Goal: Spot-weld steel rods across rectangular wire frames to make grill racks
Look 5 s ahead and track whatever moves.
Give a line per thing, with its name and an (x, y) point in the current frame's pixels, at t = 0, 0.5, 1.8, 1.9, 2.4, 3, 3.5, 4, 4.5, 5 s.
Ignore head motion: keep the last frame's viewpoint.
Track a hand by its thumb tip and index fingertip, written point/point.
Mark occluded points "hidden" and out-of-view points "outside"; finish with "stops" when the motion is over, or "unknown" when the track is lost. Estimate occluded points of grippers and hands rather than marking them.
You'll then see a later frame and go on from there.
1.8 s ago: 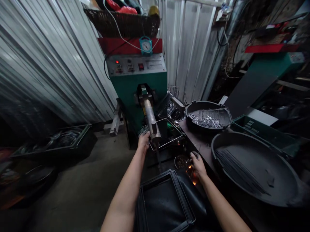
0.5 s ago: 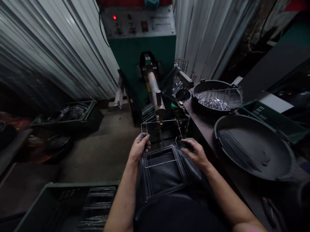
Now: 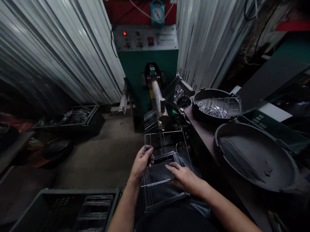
rectangular wire frame: (166, 158) (168, 157) (168, 153) (168, 152) (162, 127) (160, 120) (160, 120) (161, 120) (160, 121) (158, 147)
small bunch of steel rods: (164, 181) (165, 177) (166, 171) (166, 171) (172, 138) (171, 126) (171, 127) (171, 127) (189, 137) (194, 152)
left hand: (153, 148)/(152, 149) (154, 148)/(153, 149) (155, 145)/(154, 146) (154, 144)/(153, 145) (149, 123)/(148, 125) (148, 116)/(145, 118) (150, 116)/(147, 118) (150, 116)/(147, 118) (149, 117)/(146, 119) (145, 141)/(144, 142)
right hand: (172, 182)/(164, 166) (172, 181)/(166, 166) (173, 174)/(166, 161) (173, 174)/(167, 162) (175, 140)/(172, 136) (172, 126)/(172, 125) (173, 126)/(173, 125) (173, 126)/(172, 125) (186, 135)/(187, 131) (192, 154)/(193, 146)

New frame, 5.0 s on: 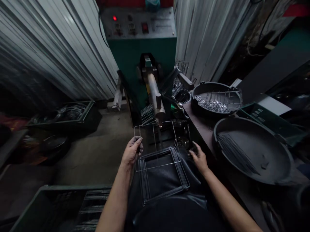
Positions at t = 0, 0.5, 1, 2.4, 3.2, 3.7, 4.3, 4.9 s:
rectangular wire frame: (156, 145) (153, 159) (151, 159) (152, 157) (153, 153) (150, 132) (147, 118) (153, 127)
small bunch of steel rods: (192, 148) (174, 168) (177, 167) hidden hidden hidden hidden hidden
left hand: (142, 139)/(141, 140) (139, 154)/(138, 153) (137, 153)/(135, 152) (136, 150)/(136, 150) (138, 147)/(137, 147) (136, 124)/(134, 125) (135, 114)/(132, 116) (139, 123)/(138, 124)
right hand: (191, 151)/(192, 143) (176, 185)/(168, 167) (183, 174)/(175, 170) (172, 177)/(164, 165) (173, 171)/(165, 161) (165, 122)/(164, 122) (157, 115)/(158, 117) (167, 123)/(166, 125)

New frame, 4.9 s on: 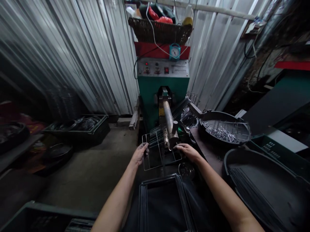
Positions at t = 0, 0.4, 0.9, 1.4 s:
rectangular wire frame: (161, 150) (158, 137) hidden hidden
stack of rectangular wire frames: (163, 206) (163, 206) (167, 207) (165, 218)
left hand: (149, 144)/(147, 146) (147, 156)/(143, 155) (151, 182)/(149, 176) (152, 193)/(154, 185)
right hand: (176, 148)/(174, 150) (181, 167)/(180, 163) (172, 185)/(170, 174) (175, 188)/(173, 186)

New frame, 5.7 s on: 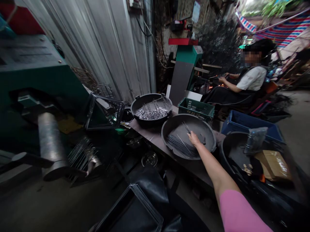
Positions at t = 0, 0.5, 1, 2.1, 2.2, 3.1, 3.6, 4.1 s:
rectangular wire frame: hidden hidden hidden hidden hidden hidden outside (116, 196)
bundle of straight steel rods: (189, 131) (193, 131) (188, 132) (152, 188) (152, 188) (144, 179) (130, 207) outside
stack of rectangular wire frames: hidden hidden (130, 218) (136, 218) (136, 216) (136, 218) (129, 230) (129, 224)
right hand: (188, 134)/(188, 134) (191, 131)/(190, 130) (185, 132)/(184, 132) (150, 188)/(149, 183) (150, 188)/(148, 184) (145, 188)/(145, 182) (134, 225)/(127, 212) outside

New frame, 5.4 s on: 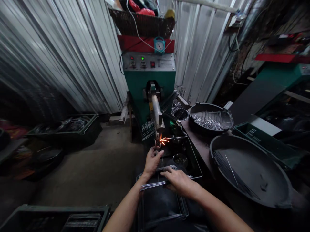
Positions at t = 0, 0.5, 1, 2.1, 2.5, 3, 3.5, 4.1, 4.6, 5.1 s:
rectangular wire frame: (178, 159) (178, 159) (170, 146) (168, 129) (165, 128) (159, 148) (154, 163) (152, 164) (161, 166) (162, 166)
bundle of straight steel rods: (163, 182) (163, 183) (176, 161) (193, 156) (193, 165) (195, 165) (194, 163) (185, 163) (163, 191) (164, 189)
left hand: (163, 151)/(160, 148) (163, 154)/(163, 157) (158, 143)/(156, 146) (156, 125)/(155, 127) (155, 125)/(153, 128) (148, 146)/(145, 147) (143, 158)/(140, 158) (140, 159)/(139, 159) (148, 159)/(148, 160) (150, 159)/(150, 159)
right hand: (167, 187)/(160, 175) (166, 187)/(160, 174) (178, 164)/(178, 165) (189, 150)/(191, 151) (192, 161)/(192, 161) (195, 160)/(194, 159) (192, 160)/(191, 159) (183, 165)/(183, 164) (166, 199)/(159, 173) (168, 192)/(160, 176)

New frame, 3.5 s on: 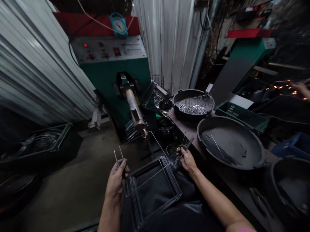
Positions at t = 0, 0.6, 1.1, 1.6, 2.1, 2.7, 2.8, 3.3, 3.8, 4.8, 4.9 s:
rectangular wire frame: (142, 162) (140, 164) (149, 163) (151, 162) (150, 160) (150, 159) (148, 150) (140, 127) (140, 130) (153, 159) (152, 158)
bundle of straight steel rods: (183, 150) (175, 153) (155, 187) (157, 184) (158, 179) (160, 175) (160, 167) (155, 131) (166, 131) (187, 155) (189, 151)
left hand: (128, 161)/(126, 161) (125, 163)/(125, 162) (134, 160)/(135, 160) (136, 159)/(137, 159) (135, 158)/(136, 158) (136, 155)/(137, 156) (134, 150)/(135, 150) (129, 125)/(127, 127) (127, 128)/(126, 131) (136, 157)/(138, 158) (135, 157)/(137, 157)
right hand: (181, 148)/(181, 147) (173, 155)/(174, 153) (160, 193)/(148, 171) (161, 185)/(151, 173) (160, 182)/(150, 171) (160, 181)/(151, 165) (161, 171)/(156, 161) (155, 133)/(157, 133) (161, 132)/(162, 130) (185, 152)/(184, 151) (186, 151)/(185, 149)

